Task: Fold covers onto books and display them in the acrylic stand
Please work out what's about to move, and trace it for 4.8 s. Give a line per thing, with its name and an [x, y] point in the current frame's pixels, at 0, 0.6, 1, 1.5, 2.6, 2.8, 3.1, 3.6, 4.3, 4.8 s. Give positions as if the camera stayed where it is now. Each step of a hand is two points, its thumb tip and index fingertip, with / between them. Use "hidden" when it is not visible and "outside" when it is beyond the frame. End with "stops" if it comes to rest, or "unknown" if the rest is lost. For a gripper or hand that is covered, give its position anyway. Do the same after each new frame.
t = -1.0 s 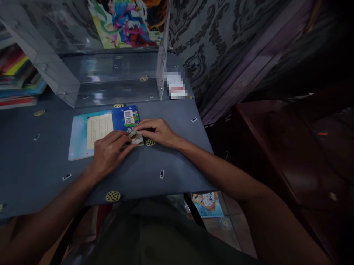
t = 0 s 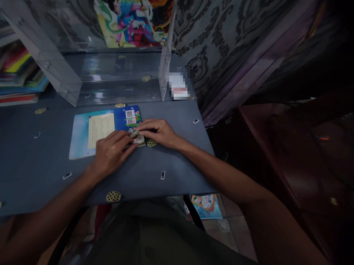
left hand: [137, 142]/[134, 142] [137, 143]/[134, 142] [137, 143]/[138, 142] [135, 140]/[137, 141] [135, 141]/[137, 139] [138, 146]/[141, 141] [138, 144]/[141, 139] [137, 142]/[141, 142] [137, 141]/[141, 140] [135, 139]/[138, 141]

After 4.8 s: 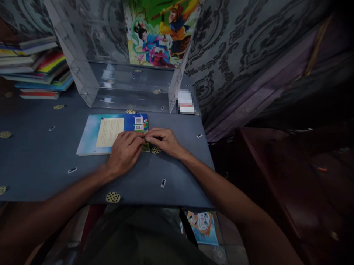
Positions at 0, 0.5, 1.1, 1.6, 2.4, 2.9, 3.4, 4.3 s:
left hand: [142, 143]/[144, 145] [143, 144]/[144, 144] [144, 149]/[148, 149] [143, 146]/[146, 148] [143, 145]/[143, 146] [143, 144]/[142, 143] [145, 170]/[152, 156] [139, 153]/[141, 153]

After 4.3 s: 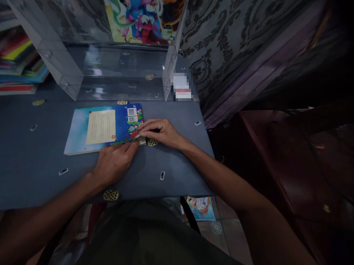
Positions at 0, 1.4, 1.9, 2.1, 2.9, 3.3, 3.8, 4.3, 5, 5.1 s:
left hand: [135, 148]/[137, 147] [126, 142]/[137, 137] [127, 142]/[138, 136] [129, 142]/[138, 136] [135, 143]/[137, 138] [133, 142]/[137, 139] [134, 141]/[135, 141] [135, 145]/[136, 144] [136, 148]/[141, 141] [136, 148]/[143, 142]

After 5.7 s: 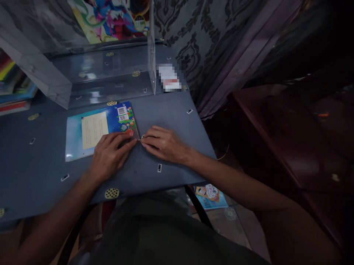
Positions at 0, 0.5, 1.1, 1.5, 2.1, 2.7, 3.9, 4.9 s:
blue children's book with a carp cover: [101, 130] [100, 130] [99, 131] [97, 132] [100, 132] [98, 159] [75, 191] [103, 156]
left hand: [129, 147]/[137, 142] [129, 147]/[137, 142] [109, 160]/[117, 152] [83, 164]/[90, 156] [80, 123]/[81, 118] [68, 160]/[68, 153] outside/[9, 195] unknown
right hand: [142, 144]/[141, 144] [141, 146]/[140, 144] [141, 146]/[139, 145] [140, 147]/[137, 145] [140, 149]/[134, 147] [140, 154]/[133, 149] [136, 167]/[126, 160] [129, 164]/[136, 166]

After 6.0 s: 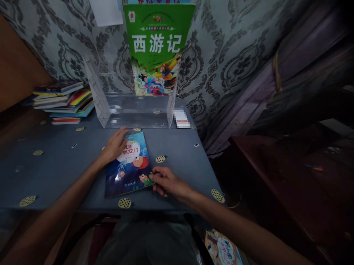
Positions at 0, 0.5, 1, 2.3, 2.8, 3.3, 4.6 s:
blue children's book with a carp cover: [128, 163] [126, 163] [128, 160] [130, 134] [133, 136] [136, 136] [152, 13]
left hand: [127, 140]/[130, 133] [104, 155]/[103, 150] unknown
right hand: [144, 176]/[151, 178] [144, 176]/[151, 178] [147, 175]/[149, 177] [156, 151]/[152, 147] [156, 154]/[154, 144] [158, 154]/[155, 144] [174, 67]/[173, 64]

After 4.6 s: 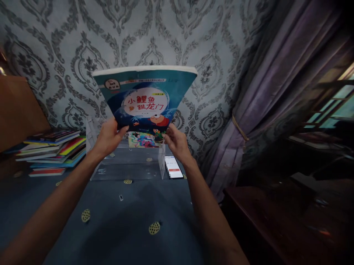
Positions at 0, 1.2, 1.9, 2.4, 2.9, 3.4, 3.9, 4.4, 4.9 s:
blue children's book with a carp cover: [144, 102] [146, 114] [147, 114] [145, 109] [146, 112] [147, 118] [148, 117] [148, 123] [147, 124]
left hand: [127, 126]/[126, 119] [131, 129]/[130, 129] [132, 131]/[131, 129] [133, 130]/[131, 125] [133, 131]/[132, 128] [134, 130]/[129, 122] [132, 126]/[127, 120] [131, 128]/[126, 120] [130, 130]/[127, 119]
right hand: [161, 133]/[160, 130] [161, 132]/[161, 131] [163, 136]/[160, 133] [161, 135]/[159, 133] [161, 134]/[161, 133] [162, 133]/[163, 135] [163, 129]/[163, 129] [164, 129]/[164, 128] [165, 126]/[163, 120]

